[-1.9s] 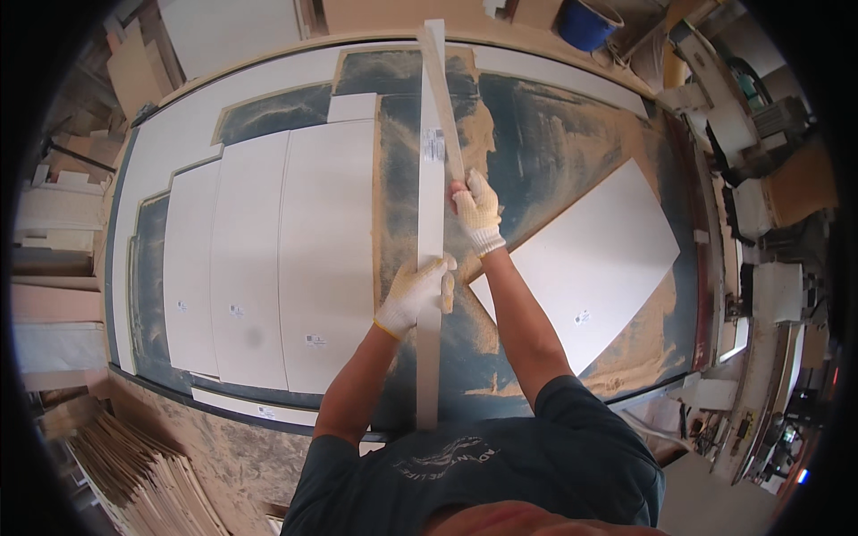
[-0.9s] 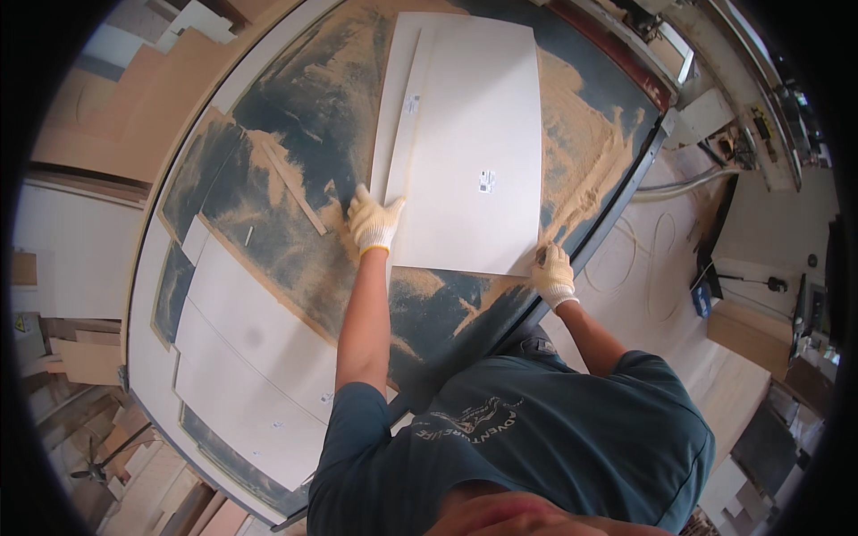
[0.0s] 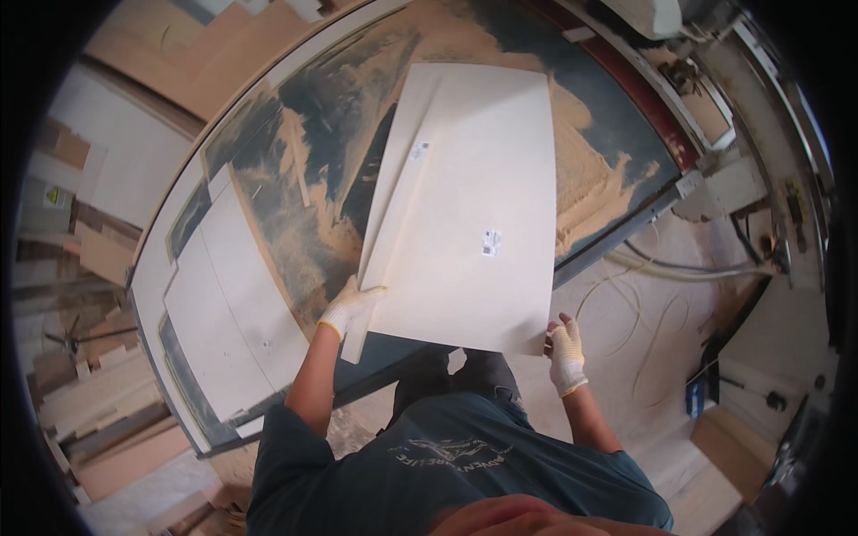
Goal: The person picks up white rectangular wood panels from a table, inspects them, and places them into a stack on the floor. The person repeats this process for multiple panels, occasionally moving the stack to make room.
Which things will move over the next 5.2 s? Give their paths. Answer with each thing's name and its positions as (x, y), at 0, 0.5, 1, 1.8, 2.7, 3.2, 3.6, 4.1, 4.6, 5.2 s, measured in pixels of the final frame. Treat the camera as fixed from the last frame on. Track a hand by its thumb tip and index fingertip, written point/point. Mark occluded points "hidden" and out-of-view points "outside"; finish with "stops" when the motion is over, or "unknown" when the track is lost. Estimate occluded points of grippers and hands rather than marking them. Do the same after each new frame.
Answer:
narrow white strip with label: (401, 204) (399, 285) (332, 532) outside outside outside outside outside outside outside
wide white panel: (469, 208) (476, 255) (344, 452) outside outside outside outside outside outside outside
left hand: (383, 287)/(368, 280) (420, 365)/(395, 358) (393, 531)/(382, 525) outside outside outside outside outside outside outside
right hand: (545, 320)/(549, 311) (563, 298)/(556, 293) (412, 418)/(418, 405) outside/(380, 535) outside outside outside outside outside (412, 534)/(410, 528)

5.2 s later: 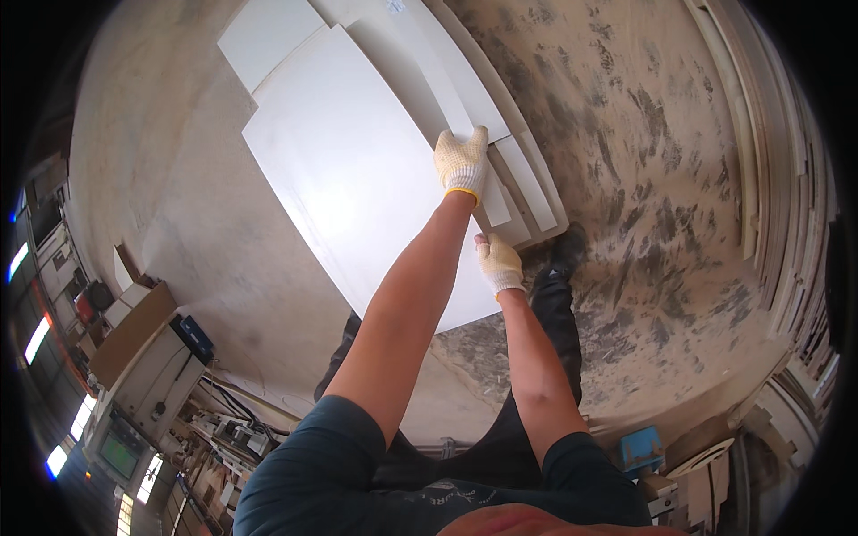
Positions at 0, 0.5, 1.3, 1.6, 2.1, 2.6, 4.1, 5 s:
wide white panel: (359, 174) (366, 189) (364, 103) stops
left hand: (481, 130)/(461, 144) (319, 242)/(309, 257) (342, 226)/(339, 226) (386, 420)/(393, 410) (455, 525)/(455, 513) (530, 529)/(532, 521) outside/(556, 535) outside
right hand: (477, 239)/(484, 244) (483, 241)/(489, 247) (543, 166)/(566, 154) (496, 436)/(495, 429) (457, 511)/(449, 501) (460, 535)/(461, 530) outside/(425, 529) outside/(408, 529)

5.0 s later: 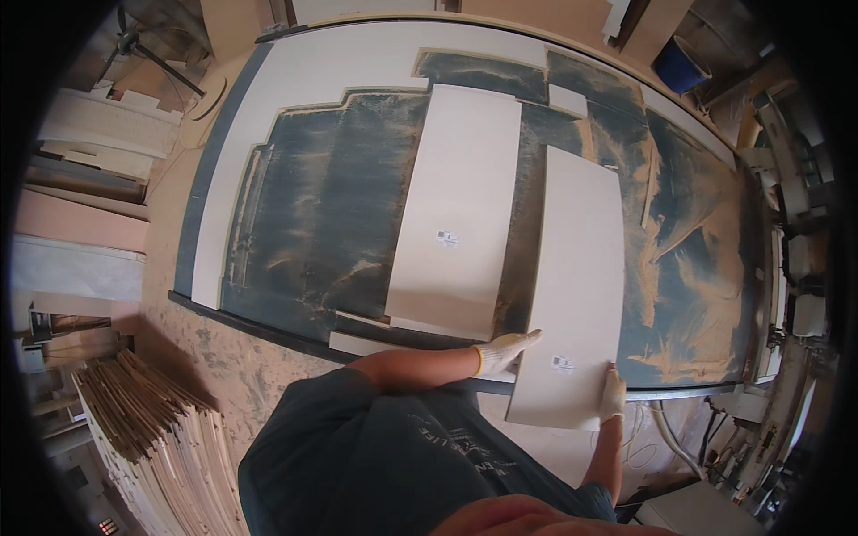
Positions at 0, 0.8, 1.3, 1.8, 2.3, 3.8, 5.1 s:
white rectangular panel: (456, 204) (456, 204) (412, 217) (404, 287) hidden hidden hidden
white rectangular panel: (576, 281) (460, 209) (455, 230) (452, 301) (463, 351) outside outside
left hand: (535, 332)/(527, 342) (418, 275)/(396, 265) (410, 290)/(405, 283) (409, 360)/(402, 354) (434, 411)/(440, 397) outside outside/(336, 532)
right hand: (611, 363)/(599, 370) (508, 290)/(520, 286) (495, 301)/(505, 295) (501, 361)/(511, 354) (509, 384)/(498, 380) (315, 535)/(315, 523) (338, 488)/(337, 477)

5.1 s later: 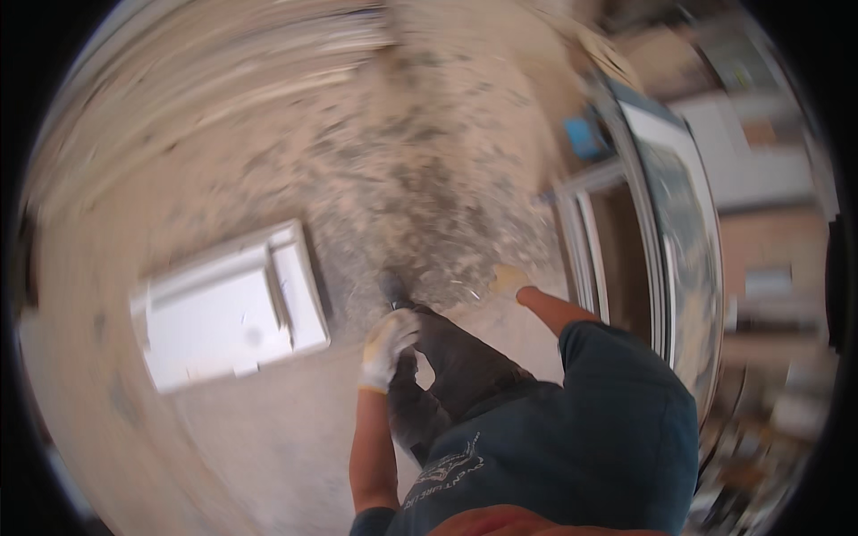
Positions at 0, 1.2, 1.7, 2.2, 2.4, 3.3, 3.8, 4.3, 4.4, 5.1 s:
white slat with label: hidden (684, 283) (484, 290) (252, 290) (207, 273) (193, 260) stops
very long white strip: hidden hidden hidden hidden hidden hidden outside outside outside (151, 189)
left hand: (387, 323)/(399, 315) (588, 306)/(577, 305) (492, 279)/(498, 274) (337, 359)/(343, 351) (456, 405)/(467, 404) (393, 288)/(402, 286) (392, 200)/(399, 205) (374, 186)/(380, 189) (382, 194)/(388, 193) (435, 253)/(439, 251)
right hand: (487, 282)/(493, 273) (663, 321)/(661, 321) (545, 304)/(539, 282) (366, 264)/(358, 242) (282, 255)/(276, 239) (259, 130)/(259, 133) outside outside outside (308, 142)/(304, 135)

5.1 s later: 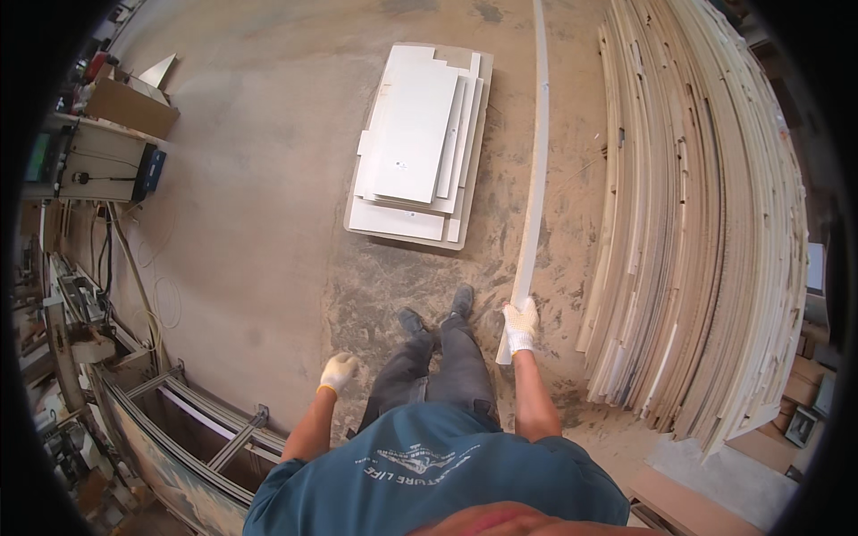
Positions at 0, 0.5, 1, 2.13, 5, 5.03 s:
very long white strip: (540, 134) (442, 160) (448, 182) (431, 207) stops
left hand: (356, 361)/(358, 364) (366, 389)/(370, 393) (367, 396)/(371, 399) (396, 406)/(397, 408) (382, 533)/(381, 527) outside/(383, 531)
right hand: (503, 303)/(515, 301) (431, 300)/(444, 299) (434, 282)/(446, 282) (480, 297)/(482, 297) (458, 440)/(451, 434) (450, 440)/(444, 434)

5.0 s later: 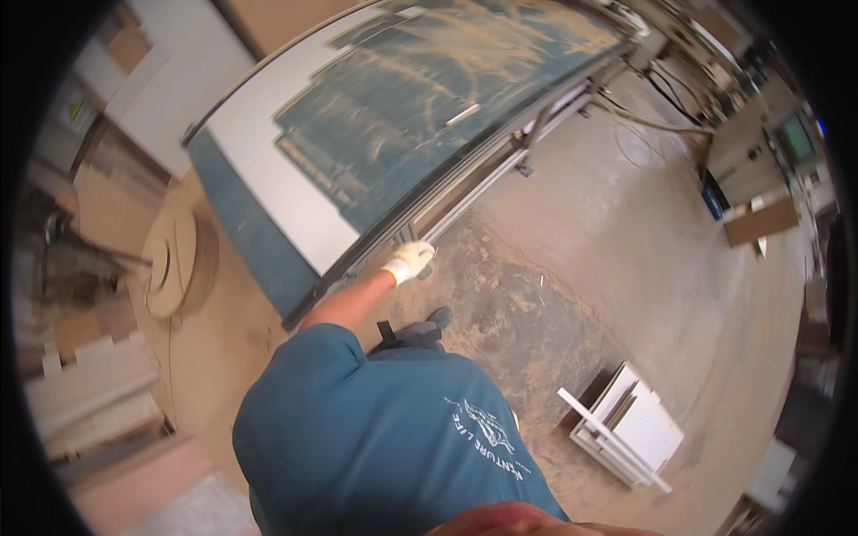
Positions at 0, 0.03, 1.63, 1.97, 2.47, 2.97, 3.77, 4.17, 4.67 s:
very long white strip: (617, 444) (617, 444) (617, 444) (617, 444) (617, 444) (620, 449) outside outside outside
short thin white stick: (463, 115) (463, 115) (466, 113) (475, 90) (571, 300) (626, 359) outside outside outside
left hand: (431, 256)/(431, 255) (421, 253)/(422, 252) (440, 126)/(433, 126) (456, 107)/(450, 109) (545, 270)/(541, 265) (600, 350)/(597, 345) (572, 527)/(564, 526) outside (565, 531)/(564, 524)
right hand: (497, 406)/(497, 398) (501, 399)/(501, 391) (554, 342)/(553, 340) (511, 348)/(507, 350) (554, 393)/(550, 395) (568, 397)/(559, 401) (549, 518)/(537, 522) outside outside

